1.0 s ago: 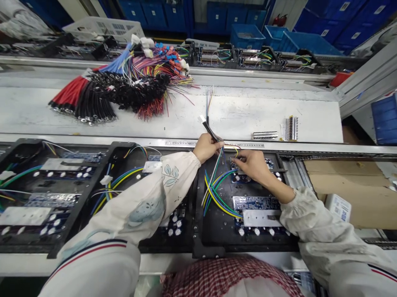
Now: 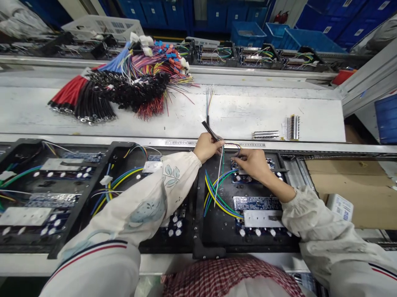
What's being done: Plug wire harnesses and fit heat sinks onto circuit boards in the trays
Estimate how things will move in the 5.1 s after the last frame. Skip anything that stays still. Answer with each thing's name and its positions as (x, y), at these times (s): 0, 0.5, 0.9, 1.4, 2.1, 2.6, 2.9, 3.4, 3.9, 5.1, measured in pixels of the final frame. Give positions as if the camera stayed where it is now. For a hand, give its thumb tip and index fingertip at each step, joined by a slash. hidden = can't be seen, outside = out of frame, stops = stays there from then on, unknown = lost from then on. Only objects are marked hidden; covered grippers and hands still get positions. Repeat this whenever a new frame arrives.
black-sleeved wire harness with white plug: (216, 139) (216, 139) (217, 139) (216, 140) (222, 161) (212, 155) (212, 156) (211, 156) (216, 160) (216, 160)
black-sleeved wire harness with white plug: (208, 115) (208, 115) (208, 115) (208, 115) (208, 115) (210, 117) (187, 68) (199, 181) (236, 229) (223, 216)
left hand: (224, 142)/(223, 142) (225, 143)/(223, 142) (224, 143)/(223, 143) (225, 143)/(222, 142) (222, 163)/(223, 168) (210, 119)/(210, 124) (196, 80)/(196, 67) (201, 184)/(195, 182) (238, 206)/(226, 197) (230, 205)/(218, 201)
right hand: (233, 158)/(233, 157) (233, 161)/(234, 160) (232, 159)/(233, 159) (232, 158)/(233, 158) (246, 154)/(246, 153) (242, 153)/(242, 153) (243, 153)/(243, 153) (243, 154)/(243, 153) (243, 235)/(248, 244) (255, 195)/(254, 194)

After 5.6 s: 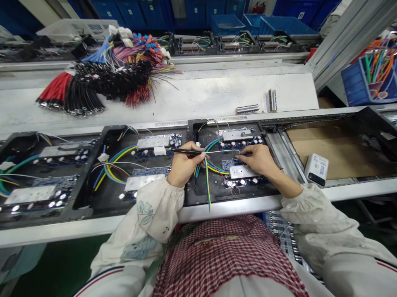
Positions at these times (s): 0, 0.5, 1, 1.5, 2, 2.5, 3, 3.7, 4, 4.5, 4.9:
right hand: (238, 156)/(237, 157) (235, 164)/(237, 162) (222, 163)/(223, 163) (223, 165)/(223, 165) (223, 169)/(224, 168) (224, 160)/(223, 161) (225, 163)/(225, 165) (223, 169)/(226, 168) (221, 166)/(221, 167) (222, 160)/(224, 160) (223, 160)/(224, 161)

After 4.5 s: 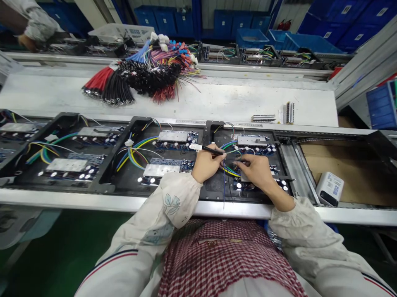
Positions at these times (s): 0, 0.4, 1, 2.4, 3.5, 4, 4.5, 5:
black tray with two circuit boards and white label: hidden hidden hidden hidden hidden outside outside (368, 161)
left hand: (225, 155)/(223, 155) (225, 155)/(223, 155) (225, 152)/(222, 151) (226, 154)/(222, 155) (222, 160)/(222, 164) (219, 167)/(214, 171) unknown
right hand: (235, 162)/(236, 162) (235, 162)/(235, 163) (233, 176)/(234, 177) (234, 177)/(235, 178) (234, 162)/(235, 161) outside outside (322, 177)/(330, 185)

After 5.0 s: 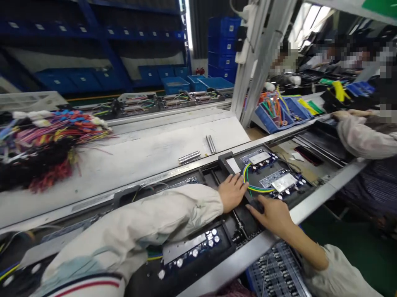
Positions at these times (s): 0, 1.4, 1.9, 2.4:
black tray with two circuit boards and white label: (268, 176) hidden hidden (159, 225)

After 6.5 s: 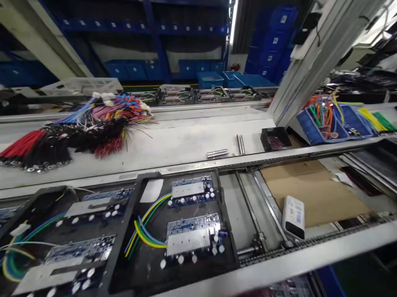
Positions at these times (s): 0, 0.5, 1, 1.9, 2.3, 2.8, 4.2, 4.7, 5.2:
small blue capacitor: hidden hidden hidden hidden hidden hidden (221, 234) (222, 231) (202, 261)

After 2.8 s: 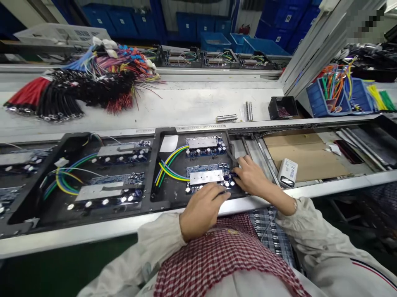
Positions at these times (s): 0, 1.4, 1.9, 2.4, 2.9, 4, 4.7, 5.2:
small blue capacitor: hidden (231, 173) (231, 171) (222, 179) (220, 203) (218, 212) (216, 208) (212, 213)
left hand: (220, 201)/(229, 194) (216, 179)/(225, 172) (229, 175)/(225, 172) (226, 166)/(225, 168) (232, 199)/(233, 202) (229, 210)/(231, 207) (214, 205)/(216, 204) (210, 216)/(211, 208)
right hand: (235, 175)/(235, 172) (236, 175)/(228, 166) (237, 175)/(228, 163) (233, 180)/(229, 165) (232, 179)/(233, 174) (226, 177)/(226, 176) (221, 214)/(215, 201) (218, 217)/(209, 209)

